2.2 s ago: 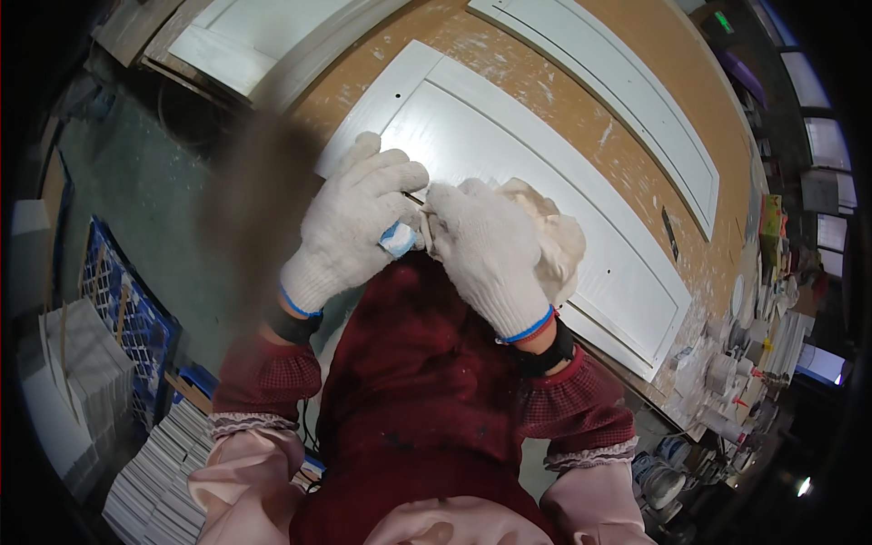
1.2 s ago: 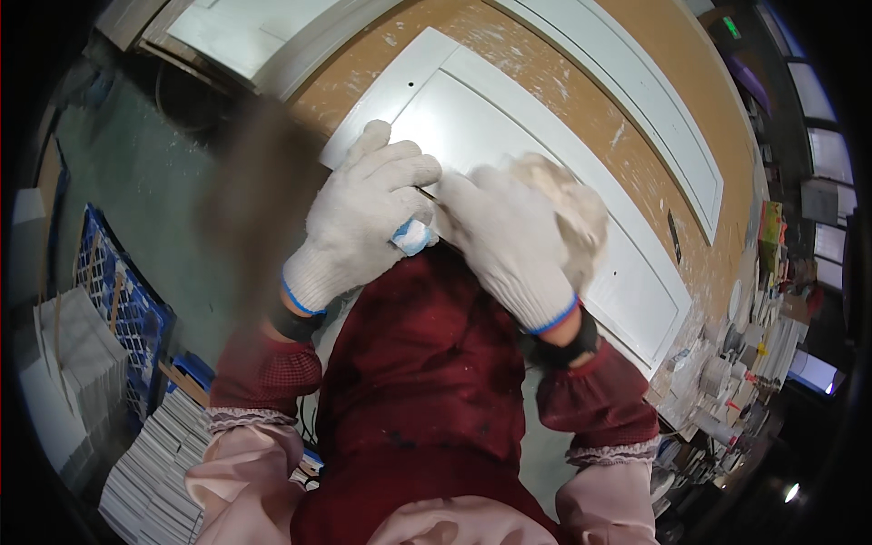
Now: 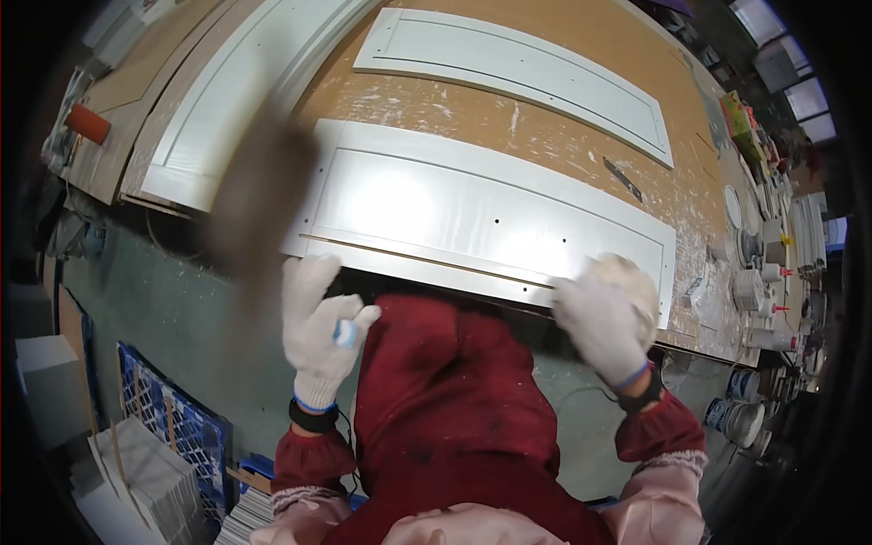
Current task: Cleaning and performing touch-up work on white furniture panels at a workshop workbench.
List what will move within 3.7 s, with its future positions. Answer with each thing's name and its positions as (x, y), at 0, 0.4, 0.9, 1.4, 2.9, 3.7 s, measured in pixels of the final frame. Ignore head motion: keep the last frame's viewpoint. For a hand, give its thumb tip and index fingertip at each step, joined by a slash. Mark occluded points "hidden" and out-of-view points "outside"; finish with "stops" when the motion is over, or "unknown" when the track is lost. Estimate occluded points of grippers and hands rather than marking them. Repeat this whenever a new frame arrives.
cream wiping cloth: (627, 286) (576, 378) (645, 344) (628, 334) (628, 366) (670, 309)
small blue and white touch-up container: (345, 332) (487, 319) (523, 316) (521, 317) (525, 311) (412, 301)
left hand: (369, 312)/(351, 307) (490, 316)/(493, 299) (525, 309)/(535, 297) (526, 309)/(534, 295) (535, 305)/(535, 294) (441, 293)/(425, 280)
right hand: (563, 305)/(564, 302) (581, 370)/(583, 367) (661, 328)/(659, 325) (633, 303)/(623, 310) (652, 330)/(645, 333) (633, 328)/(631, 326)

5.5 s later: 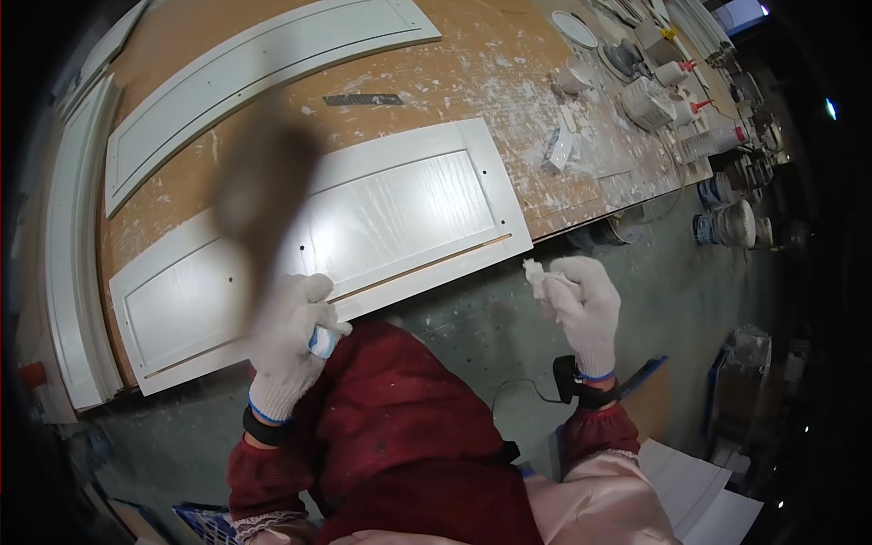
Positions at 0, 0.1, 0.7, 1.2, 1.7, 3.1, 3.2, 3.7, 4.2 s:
cream wiping cloth: (541, 281) (526, 269) (518, 260) (521, 250) (504, 233) (528, 193) (558, 220) (554, 265) (541, 183)
small blue and white touch-up container: (323, 342) (329, 340) (348, 339) (349, 335) (329, 337) (325, 330) (322, 334) (306, 353) (310, 351)
left hand: (342, 333)/(325, 318) (348, 332)/(331, 317) (360, 328)/(341, 314) (358, 322)/(343, 314) (342, 324)/(326, 315) (339, 323)/(322, 313) (337, 327)/(320, 317) (326, 334)/(313, 326) (337, 328)/(315, 318)
right hand: (549, 284)/(548, 279) (528, 264)/(531, 264) (512, 249)/(517, 247) (517, 227)/(522, 224) (483, 209)/(490, 204) (515, 121)/(514, 122) (558, 162)/(557, 160) (554, 264)/(551, 257) (572, 170)/(567, 147)

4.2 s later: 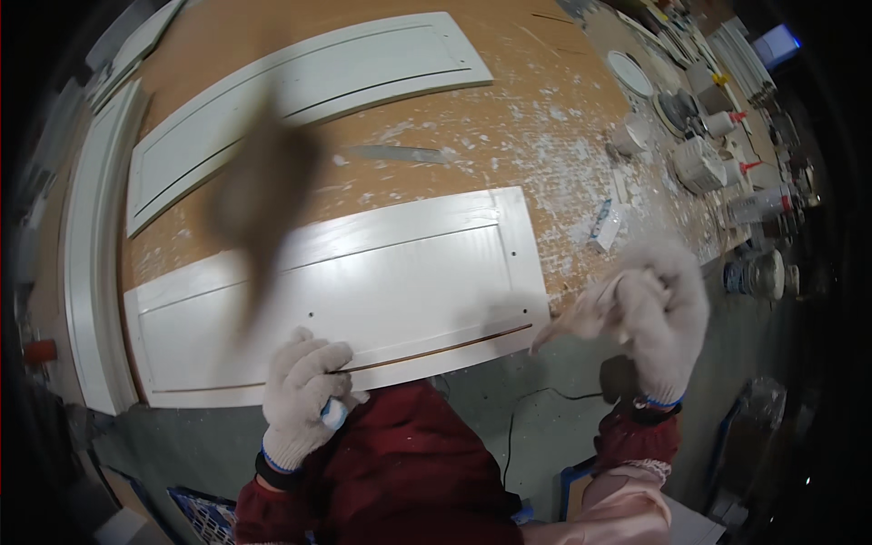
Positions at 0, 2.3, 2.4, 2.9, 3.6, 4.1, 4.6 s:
cream wiping cloth: (593, 311) (519, 93) stops
small blue and white touch-up container: (332, 413) (540, 182) (540, 184) (553, 237) (583, 316) (557, 256) (556, 251)
left hand: (362, 391)/(340, 385) (413, 363)/(398, 319) (411, 364)/(396, 322) (404, 374)/(397, 316) stops
right hand: (626, 282)/(626, 255) (545, 182)/(540, 169) (543, 185)/(538, 174) (557, 243)/(547, 228) (589, 325)/(578, 309) (563, 260)/(555, 232) (565, 257)/(557, 230)

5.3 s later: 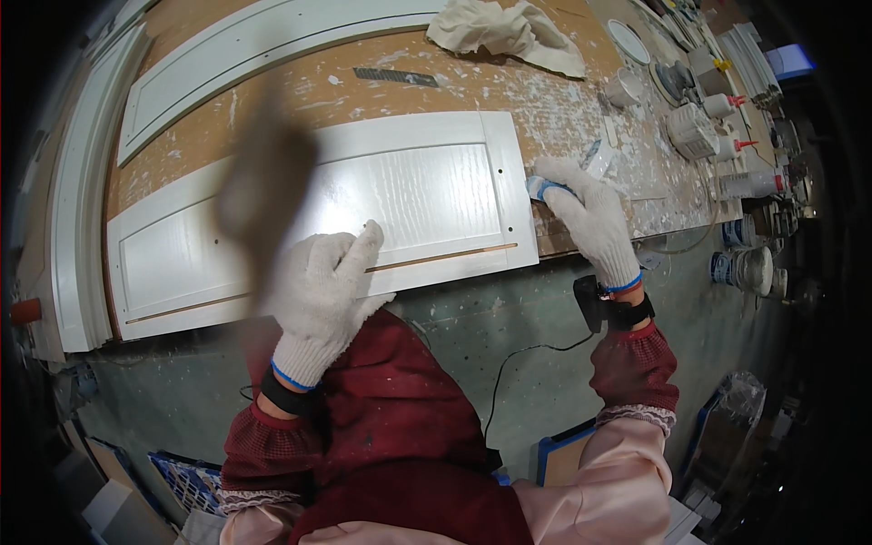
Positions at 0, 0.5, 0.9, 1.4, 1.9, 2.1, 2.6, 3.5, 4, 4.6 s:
small blue and white touch-up container: (544, 188) (545, 201) (552, 195) (545, 234) (542, 311) (524, 327) (423, 351) (431, 335) (418, 333) (413, 341)
left hand: (376, 302)/(374, 229) (376, 301)/(376, 228) (375, 299)/(374, 230) (375, 300)/(374, 229) (374, 298)/(371, 231) (374, 318)/(361, 266) (233, 329)/(251, 321) (254, 319)/(272, 328) (305, 346)/(297, 342) (302, 360)/(293, 351)
right hand: (551, 191)/(543, 169) (552, 201)/(541, 177) (559, 199)/(548, 174) (554, 242)/(535, 212) (548, 317)/(537, 289) (527, 333)/(520, 305) (423, 359)/(410, 335) (430, 339)/(419, 311) (423, 338)/(408, 316) (414, 345)/(401, 323)

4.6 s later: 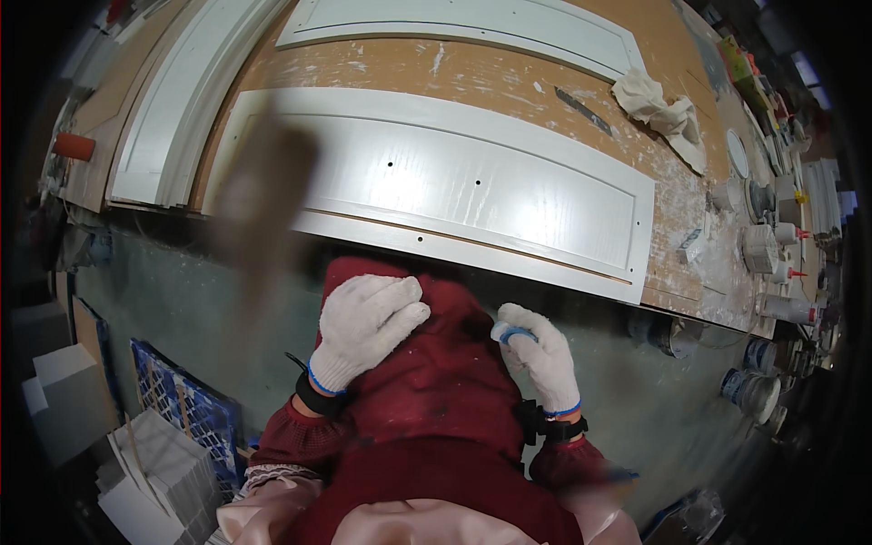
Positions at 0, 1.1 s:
left hand: (416, 312)/(411, 299) (388, 267)/(374, 226)

